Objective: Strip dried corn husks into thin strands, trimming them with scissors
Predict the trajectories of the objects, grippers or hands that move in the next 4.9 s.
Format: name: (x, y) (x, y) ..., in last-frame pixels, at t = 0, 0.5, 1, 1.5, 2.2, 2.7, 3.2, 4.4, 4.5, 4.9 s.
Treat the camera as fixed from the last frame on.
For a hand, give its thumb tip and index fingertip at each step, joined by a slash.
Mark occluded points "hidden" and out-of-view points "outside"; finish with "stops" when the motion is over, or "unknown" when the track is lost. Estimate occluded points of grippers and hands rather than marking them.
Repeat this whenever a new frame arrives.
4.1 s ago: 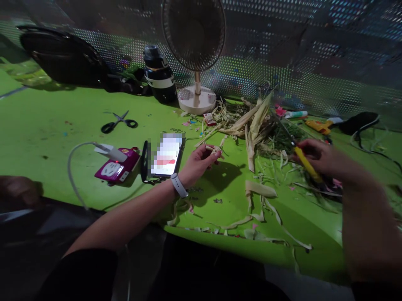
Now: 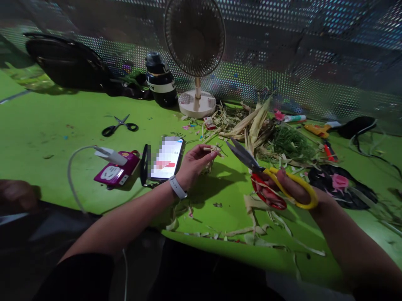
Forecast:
large scissors with yellow and red handles: (267, 176) (264, 179) (267, 181) (268, 184) (270, 183) (270, 183) (275, 183) stops
left hand: (217, 154)/(212, 149) (218, 156)/(214, 150) (219, 159)/(214, 152) (217, 156)/(209, 151) (218, 157)/(212, 150) (218, 158)/(215, 149) (217, 157)/(217, 156) stops
right hand: (275, 172)/(261, 192) (266, 178)/(259, 195) (269, 180)/(260, 197) (271, 178)/(261, 200) (271, 175)/(264, 201) (271, 184)/(266, 202) (272, 200)/(276, 195) (268, 199)/(274, 192) (268, 199)/(273, 188) (267, 198)/(274, 187)

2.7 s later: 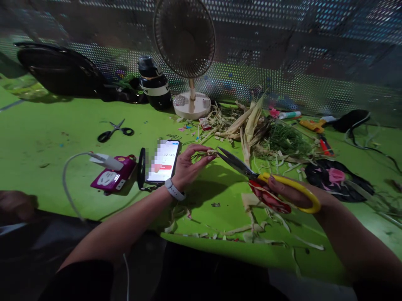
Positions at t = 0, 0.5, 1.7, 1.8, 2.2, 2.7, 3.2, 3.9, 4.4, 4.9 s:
large scissors with yellow and red handles: (264, 181) (269, 181) (269, 181) (270, 181) (269, 180) (267, 176) (267, 177) (262, 178) (259, 176) (248, 170)
left hand: (213, 159)/(210, 150) (212, 158)/(212, 157) (213, 160)/(215, 158) (212, 159)/(215, 158) (212, 159)/(213, 156) (212, 159)/(212, 157) (213, 160)/(212, 157) (213, 159)/(211, 155) (212, 159)/(208, 152) (207, 149)/(206, 146)
right hand: (266, 181)/(262, 200) (267, 198)/(271, 192) (264, 197)/(270, 189) (264, 197)/(269, 186) (264, 196)/(270, 184) (263, 194)/(267, 181) (264, 196)/(269, 184) (257, 196)/(261, 182) (253, 183)/(260, 178) (251, 176)/(255, 171)

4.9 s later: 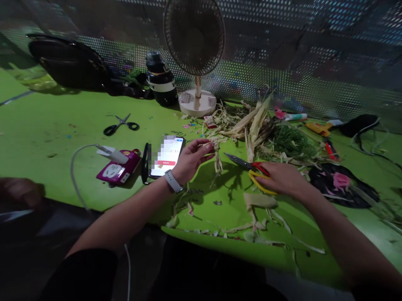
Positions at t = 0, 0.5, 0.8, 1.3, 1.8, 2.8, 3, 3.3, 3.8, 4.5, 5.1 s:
large scissors with yellow and red handles: (252, 170) (257, 177) stops
small knotted corn husk strand: (216, 150) (225, 157) (220, 157) (215, 152) (217, 150) (219, 148) (218, 145) (229, 144) (232, 130) (238, 107) (225, 122)
left hand: (212, 147)/(211, 144) (221, 156)/(220, 151) (221, 157)/(219, 153) (214, 145)/(212, 149) (214, 147)/(215, 142) (209, 138)/(213, 150) (210, 140)/(211, 143) (215, 146)/(219, 148) (225, 156)/(224, 158) (230, 170)/(227, 177) (229, 171)/(225, 177)
right hand: (254, 176)/(258, 172) (217, 168)/(218, 167) (216, 169)/(218, 172) (277, 126)/(287, 115) (230, 153)/(232, 156) (227, 155)/(229, 164) (229, 155)/(230, 163) (230, 153)/(227, 154) unknown

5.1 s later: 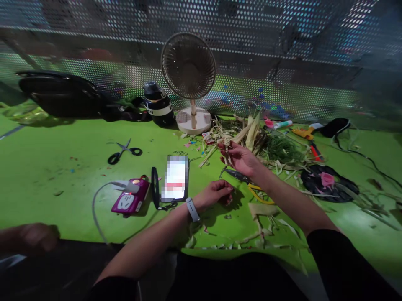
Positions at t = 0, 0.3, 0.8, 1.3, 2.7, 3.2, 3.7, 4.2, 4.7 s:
small knotted corn husk strand: (225, 143) (221, 127) hidden hidden hidden hidden hidden hidden hidden
large pale corn husk bundle: (252, 134) (252, 134) (252, 134) (251, 138) (313, 85) (306, 110) (288, 125) stops
splayed tan corn husk bundle: (240, 135) (240, 135) (240, 135) (240, 135) (252, 134) (244, 122) (252, 144) (251, 148) (239, 150)
left hand: (236, 188)/(231, 191) (235, 188)/(232, 192) (237, 187)/(232, 192) (239, 188)/(233, 191) (251, 145)/(245, 133) (248, 124)/(247, 118) (261, 150)/(253, 142) (259, 155)/(250, 155) (238, 142)/(236, 144)
right hand: (227, 152)/(224, 141) (226, 136)/(228, 131) (253, 158)/(249, 155) (246, 171)/(251, 168) (305, 145)/(315, 147) (302, 148)/(311, 149) (270, 144)/(265, 151) (267, 150)/(262, 157) (257, 169)/(252, 161)

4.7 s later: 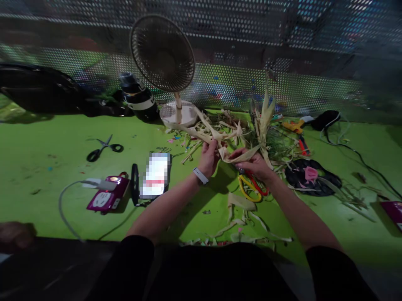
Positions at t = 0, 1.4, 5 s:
splayed tan corn husk bundle: (222, 146) (243, 151) (265, 156)
left hand: (217, 138)/(217, 140) (238, 152)/(238, 158) (241, 175)/(246, 171)
right hand: (235, 166)/(231, 157) (251, 147)/(250, 148) (250, 152)/(253, 163)

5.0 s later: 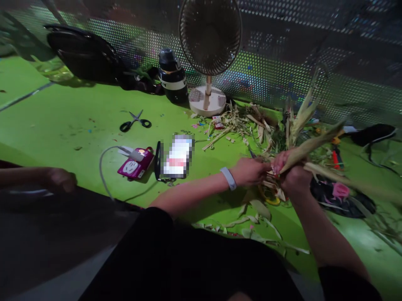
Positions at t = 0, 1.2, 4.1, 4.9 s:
splayed tan corn husk bundle: (295, 159) (320, 172) (304, 140) (282, 123)
single broad corn husk leaf: hidden hidden (289, 111) (239, 150)
left hand: (264, 173)/(269, 171) (276, 185)/(284, 186) (292, 119)/(284, 123) (233, 146)/(229, 136)
right hand: (286, 151)/(285, 163) (312, 172)/(308, 191) (281, 142)/(283, 148) (242, 150)/(241, 159)

